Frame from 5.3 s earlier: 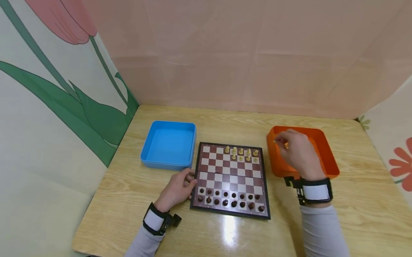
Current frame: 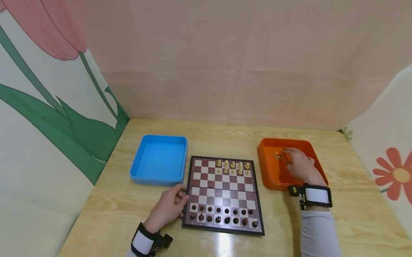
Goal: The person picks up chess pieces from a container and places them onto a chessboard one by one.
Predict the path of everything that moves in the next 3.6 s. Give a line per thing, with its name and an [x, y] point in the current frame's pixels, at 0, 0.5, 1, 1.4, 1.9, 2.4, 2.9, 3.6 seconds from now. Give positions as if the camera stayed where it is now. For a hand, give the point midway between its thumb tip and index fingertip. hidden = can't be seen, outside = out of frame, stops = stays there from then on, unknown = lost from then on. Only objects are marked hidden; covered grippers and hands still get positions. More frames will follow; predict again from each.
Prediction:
cream chess bishop: [283, 154] [285, 157] [285, 159] [285, 157] [268, 155] [250, 162] [243, 167] [229, 170]
left hand: [199, 194] [200, 194] [199, 193] [200, 194] [200, 194] [200, 197] [202, 193] [237, 169]
right hand: [294, 157] [295, 156] [294, 164] [295, 159] [280, 157] [262, 164] [253, 168] [241, 173]

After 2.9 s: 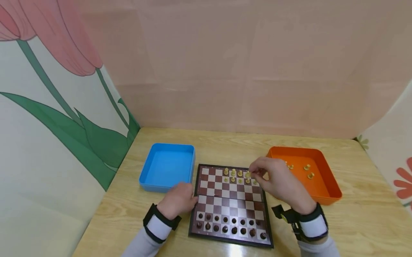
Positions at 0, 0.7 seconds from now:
cream chess bishop: [249, 175] [235, 178]
left hand: [208, 200] [243, 177]
right hand: [260, 176] [247, 180]

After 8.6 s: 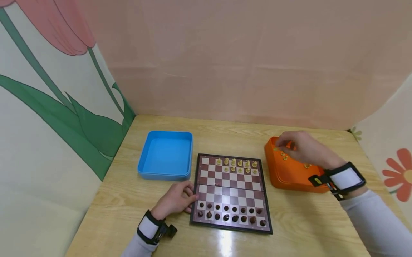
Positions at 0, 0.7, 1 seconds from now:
cream chess pawn: [276, 149] [253, 148] [244, 150]
right hand: [288, 149] [267, 149] [257, 151]

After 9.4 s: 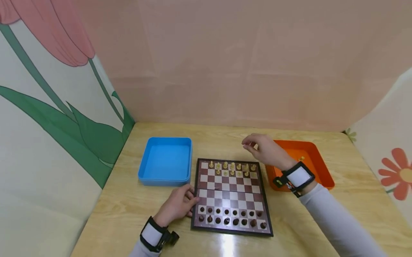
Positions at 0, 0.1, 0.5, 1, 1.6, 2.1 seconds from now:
cream chess pawn: hidden hidden [283, 159] [283, 159] [283, 159] [271, 151]
right hand: [253, 147] [262, 146] [288, 149] [293, 159] [294, 161] [280, 152]

